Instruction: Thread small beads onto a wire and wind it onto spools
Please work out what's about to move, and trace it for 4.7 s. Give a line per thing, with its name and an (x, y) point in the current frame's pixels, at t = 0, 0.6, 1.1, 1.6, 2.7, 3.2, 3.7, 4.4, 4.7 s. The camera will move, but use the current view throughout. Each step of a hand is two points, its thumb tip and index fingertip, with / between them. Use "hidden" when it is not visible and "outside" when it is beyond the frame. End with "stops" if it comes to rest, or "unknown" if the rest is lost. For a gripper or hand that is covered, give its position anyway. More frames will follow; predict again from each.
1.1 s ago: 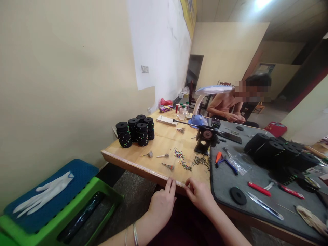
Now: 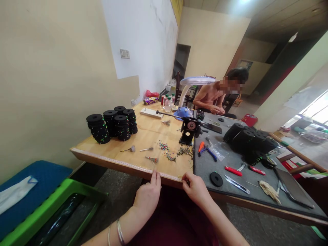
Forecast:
black foam spool: (216, 179) (216, 179) (216, 179) (216, 179) (217, 179) (205, 185) (196, 187) (194, 201) (189, 187)
thin beaded line: hidden (178, 182) (184, 186) (186, 187) (189, 204) (191, 205) (190, 227) hidden hidden
left hand: (157, 186)/(159, 174) (176, 185)/(179, 177) (184, 186)/(181, 192) (185, 187)/(182, 194) (184, 198)/(179, 204) (177, 208)/(181, 204) (199, 199)/(196, 177) (193, 213)/(197, 186) (193, 199)/(190, 178)
right hand: (186, 182)/(182, 183) (185, 183)/(183, 185) (189, 189)/(188, 192) (191, 190)/(189, 194) (215, 179)/(218, 174) (209, 183)/(208, 178) (202, 187)/(192, 187) (199, 186)/(199, 191) (193, 193)/(193, 199)

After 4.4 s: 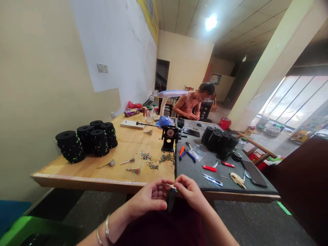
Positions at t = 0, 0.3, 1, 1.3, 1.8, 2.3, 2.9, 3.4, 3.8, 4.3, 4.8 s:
black foam spool: (171, 199) (168, 188) (169, 187) (171, 188) (169, 193) (170, 190) (170, 189) (171, 187) (171, 191) (173, 200) (170, 201)
left hand: (167, 207)/(173, 184) (168, 196)/(167, 178) (168, 192)/(168, 186) (170, 195)/(168, 190) (167, 198)/(166, 192) (169, 195)/(169, 186) (169, 195)/(169, 186) (172, 195)/(172, 188) (174, 191)/(171, 188) (175, 193)/(175, 195) (171, 196)/(170, 196)
right hand: (174, 183)/(176, 189) (170, 191)/(171, 198) (171, 195)/(169, 192) (172, 196)/(169, 191) (182, 189)/(179, 194) (177, 193)/(175, 199) (179, 191)/(173, 190) (174, 192)/(170, 189) (175, 197)/(171, 191) (176, 198)/(172, 199) (179, 198)/(177, 201)

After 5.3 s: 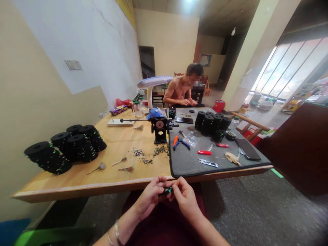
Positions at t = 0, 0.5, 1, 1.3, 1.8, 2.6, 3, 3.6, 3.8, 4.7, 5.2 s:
black foam spool: (166, 191) (166, 191) (168, 191) (170, 193) (171, 193) (171, 194) (172, 196) (170, 195) (172, 193) (171, 195) (149, 191)
left hand: (166, 189)/(166, 181) (172, 194)/(169, 187) (171, 195)/(171, 187) (172, 194)/(171, 188) (170, 192)/(170, 188) (169, 197)/(170, 186) (170, 198)/(171, 188) (171, 192)/(171, 185) (174, 196)/(171, 187) (170, 195)/(167, 190) (149, 192)/(144, 193)
right hand: (172, 184)/(170, 189) (173, 187)/(170, 189) (175, 185)/(173, 189) (174, 187)/(173, 190) (176, 186)/(175, 190) (176, 185)/(176, 189) (177, 188)/(174, 190) (177, 190)/(175, 191) (177, 190)/(174, 191) (176, 183)/(175, 187) (164, 171)/(163, 171)

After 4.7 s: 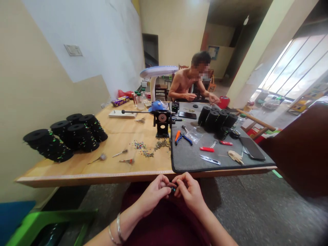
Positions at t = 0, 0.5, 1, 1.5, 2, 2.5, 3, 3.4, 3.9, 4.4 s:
black foam spool: (172, 190) (150, 184) (132, 187) (131, 187) (127, 184) (132, 183) (132, 183) (132, 184) stops
left hand: (171, 190)/(168, 185) (150, 186)/(145, 187) (130, 187)/(126, 192) (129, 188)/(125, 192) (128, 185)/(121, 190) (136, 186)/(128, 190) (135, 187)/(128, 191) (136, 187)/(128, 191) (136, 188)/(128, 192) (136, 189)/(127, 195)
right hand: (177, 179)/(176, 182) (165, 165)/(164, 166) (152, 149)/(150, 149) (152, 149)/(150, 149) (140, 169)/(141, 172) (139, 182)/(141, 186) (140, 182)/(141, 187) stops

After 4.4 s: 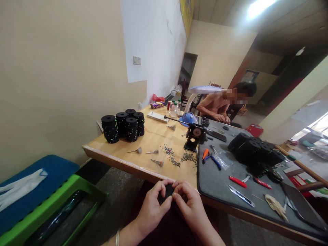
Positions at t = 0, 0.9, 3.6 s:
black foam spool: (168, 191) (169, 195) (130, 112)
left hand: (171, 197)/(164, 199) (173, 197)/(165, 195) (135, 121)/(136, 118)

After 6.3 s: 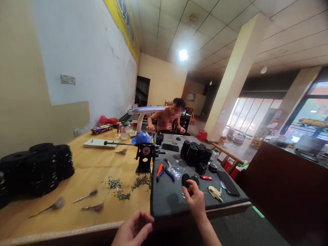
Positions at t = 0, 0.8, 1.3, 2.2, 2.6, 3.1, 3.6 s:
black foam spool: (186, 180) (148, 219) (150, 214) (152, 231) (161, 222) (177, 198) (174, 199)
left hand: (154, 221)/(154, 217) (142, 221)/(145, 225) (126, 245)/outside (136, 229)/(140, 231) (123, 228)/(123, 239) outside outside
right hand: (184, 186)/(186, 182) (149, 213)/(152, 218) (152, 211)/(155, 215) (153, 228)/(156, 228) (162, 217)/(166, 214) (176, 194)/(178, 189) (120, 241)/(119, 243)

